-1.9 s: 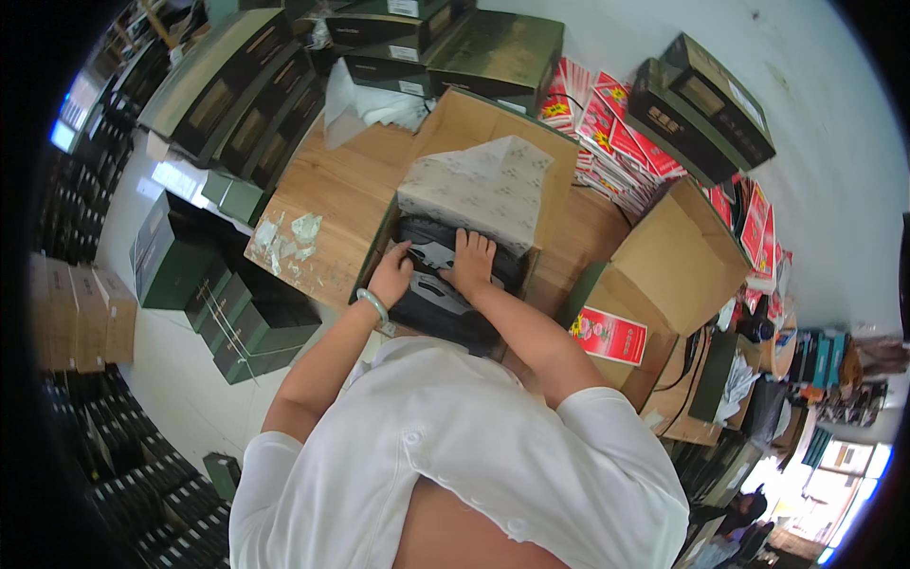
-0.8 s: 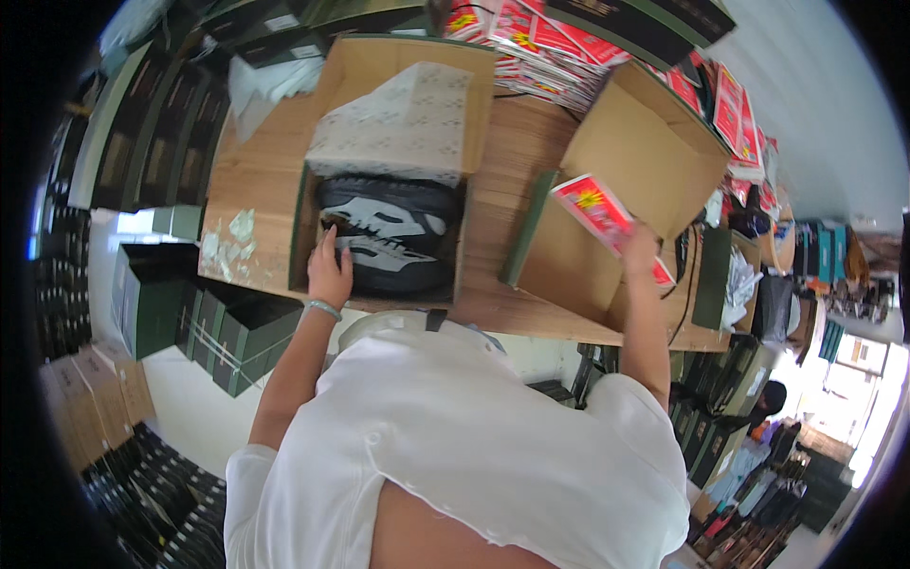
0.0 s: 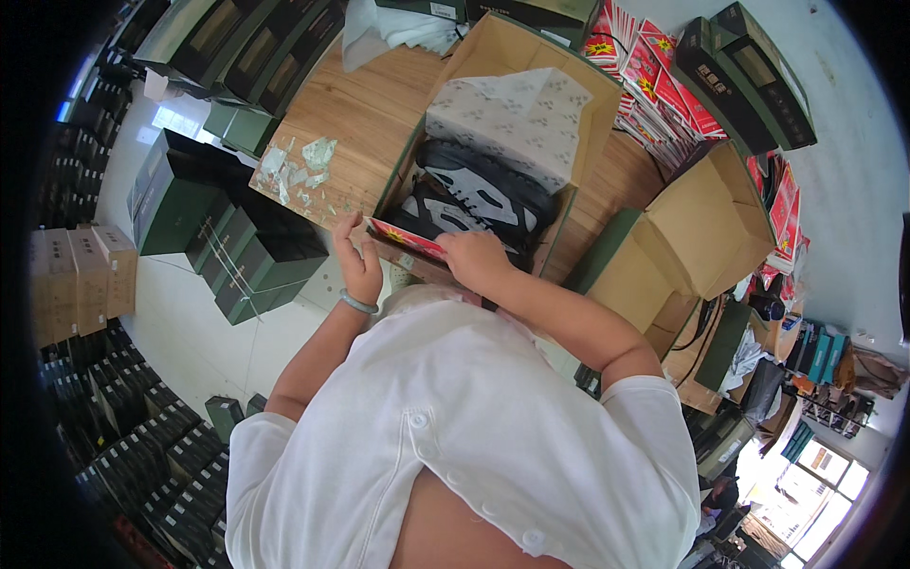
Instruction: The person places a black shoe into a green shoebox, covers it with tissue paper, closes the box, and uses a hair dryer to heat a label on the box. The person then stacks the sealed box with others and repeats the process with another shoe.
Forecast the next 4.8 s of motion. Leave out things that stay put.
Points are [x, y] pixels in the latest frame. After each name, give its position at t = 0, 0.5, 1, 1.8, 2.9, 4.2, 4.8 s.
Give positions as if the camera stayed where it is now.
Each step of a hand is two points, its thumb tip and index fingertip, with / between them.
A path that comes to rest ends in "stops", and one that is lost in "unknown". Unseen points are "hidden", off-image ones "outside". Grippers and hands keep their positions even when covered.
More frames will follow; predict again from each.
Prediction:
red printed card: [412, 240] [426, 255] [448, 267] [448, 267] hidden hidden hidden
patterned white tissue paper: [509, 121] [509, 121] [509, 121] [494, 134] [465, 219] [475, 211] [469, 208]
left hand: [366, 237]/[356, 214] [397, 246]/[400, 241] [404, 258]/[401, 248] [363, 231]/[389, 233] [385, 257]/[372, 216] [414, 277]/[397, 254] [391, 261]/[383, 246]
right hand: [445, 255]/[446, 252] [453, 267]/[451, 267] [486, 187]/[485, 183] [448, 187]/[454, 159] [512, 309]/[502, 294] [458, 291]/[483, 292] [491, 282]/[510, 292]

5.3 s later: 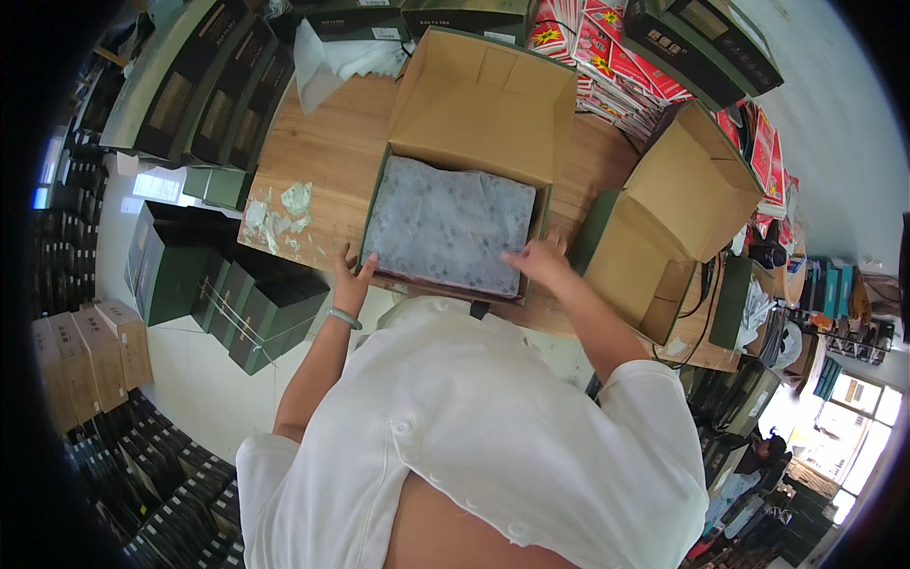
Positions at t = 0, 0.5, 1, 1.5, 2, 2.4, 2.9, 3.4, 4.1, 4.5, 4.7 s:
green shoebox with plain printed lid: [466, 171] [466, 171] [465, 172] [467, 164] [456, 217] [456, 212] [336, 137] [331, 150] stops
green shoebox with shipping label: [665, 225] [665, 225] [665, 225] [665, 225] [665, 225] [665, 225] [665, 225] [665, 225] [640, 217] [614, 253] [610, 252]
left hand: [375, 258]/[346, 243] [379, 259]/[352, 251] [379, 262]/[353, 255] [337, 259]/[370, 259] [350, 230]/[352, 222] [378, 214]/[371, 211] [294, 182]/[302, 176] [347, 264]/[345, 263] [537, 273]/[529, 260] [517, 229]/[501, 226] [560, 239]/[532, 223]
right hand: [505, 259]/[527, 253] [508, 293]/[522, 289] [534, 220]/[556, 215] [543, 163]/[549, 152] [536, 251]/[551, 243] [512, 256]/[540, 251] [286, 250]/[289, 196] [515, 221]/[534, 199] [693, 236]/[691, 233] [687, 293]/[689, 288] [670, 302]/[661, 298]

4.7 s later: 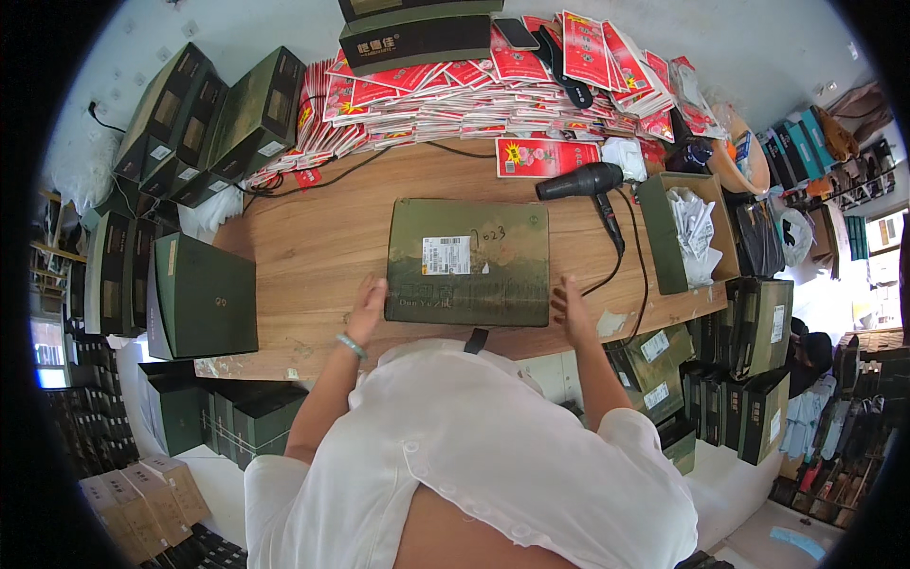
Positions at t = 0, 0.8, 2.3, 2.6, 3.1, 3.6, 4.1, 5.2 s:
green shoebox with shipping label: [468, 263] [350, 225] [411, 251] stops
black hair dryer: [587, 184] [587, 184] [604, 234] [572, 245] [584, 256] [593, 269] [588, 268] [591, 235]
left hand: [378, 282]/[370, 276] [340, 238]/[302, 201] [424, 317]/[376, 246] [413, 309]/[366, 252] [415, 308]/[369, 253] [412, 304]/[357, 244] [407, 298]/[352, 238] [410, 305]/[354, 247]
right hand: [566, 279]/[567, 278] [597, 235]/[601, 234] [618, 308]/[625, 266] [591, 312]/[615, 260] [587, 321]/[607, 272] [588, 331]/[607, 293] [583, 336]/[604, 299] [587, 302]/[612, 253]

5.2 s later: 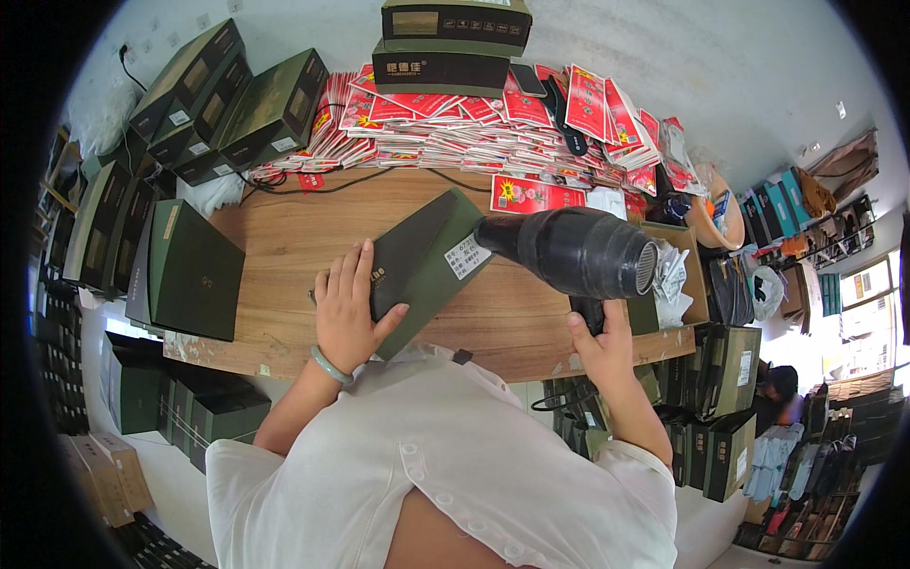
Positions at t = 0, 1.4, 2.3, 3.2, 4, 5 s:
black hair dryer: [577, 253] [557, 292] [573, 268] [528, 270] [545, 300] [544, 275]
left hand: [405, 307]/[363, 243] [403, 304]/[360, 240] [403, 301]/[362, 238] [383, 291]/[354, 239] stops
right hand: [568, 318]/[592, 277] [545, 356]/[563, 324] [565, 331]/[585, 296] [530, 332]/[551, 291] [537, 367]/[558, 329] [546, 342]/[567, 304]

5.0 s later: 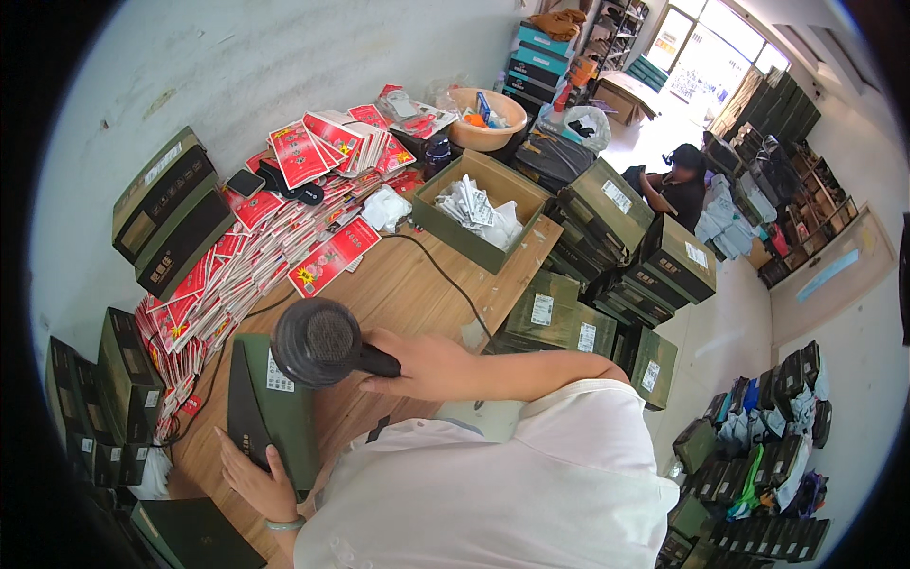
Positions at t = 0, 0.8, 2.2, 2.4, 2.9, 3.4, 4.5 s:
green shoebox with shipping label: [270, 413] [269, 416] [270, 405] [278, 411] [285, 416] stops
black hair dryer: [320, 344] [312, 345] [376, 299] [358, 304] stops
small white sticker label: [280, 371] [280, 371] [280, 371] [280, 371] [280, 371] [303, 391] [305, 391]
left hand: [267, 447]/[219, 431] [269, 448]/[221, 433] [319, 472]/[247, 432] [316, 474]/[258, 437] [324, 474]/[269, 436] stops
right hand: [367, 388]/[362, 342] [357, 390]/[349, 344] [382, 318]/[396, 309] [354, 321]/[358, 304] [316, 360]/[298, 341] [318, 362]/[292, 345] [322, 362]/[297, 351]

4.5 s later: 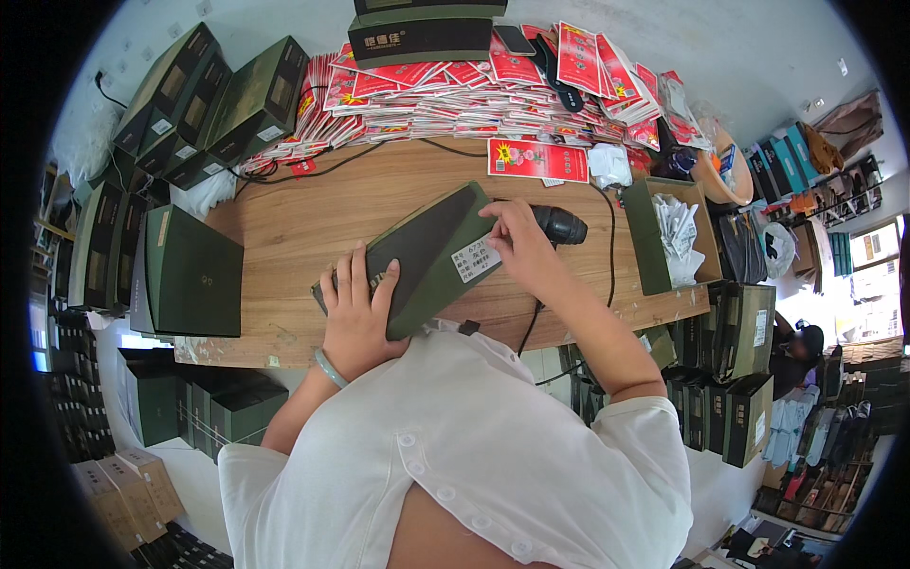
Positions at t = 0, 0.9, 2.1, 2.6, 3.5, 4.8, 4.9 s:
small white sticker label: [475, 257] [474, 254] [475, 255] [472, 255] [487, 261] [520, 246] [518, 250]
left hand: [402, 336]/[393, 264] [403, 333]/[391, 264] [401, 332]/[392, 259] [399, 329]/[389, 256] [395, 313]/[378, 250] [391, 314]/[371, 246] [392, 316]/[369, 246]
right hand: [495, 242]/[488, 214] [498, 234]/[501, 228] [499, 255]/[504, 236] [493, 256]/[504, 251] [476, 256]/[483, 251] [494, 248]/[497, 237] [491, 257]/[494, 247]

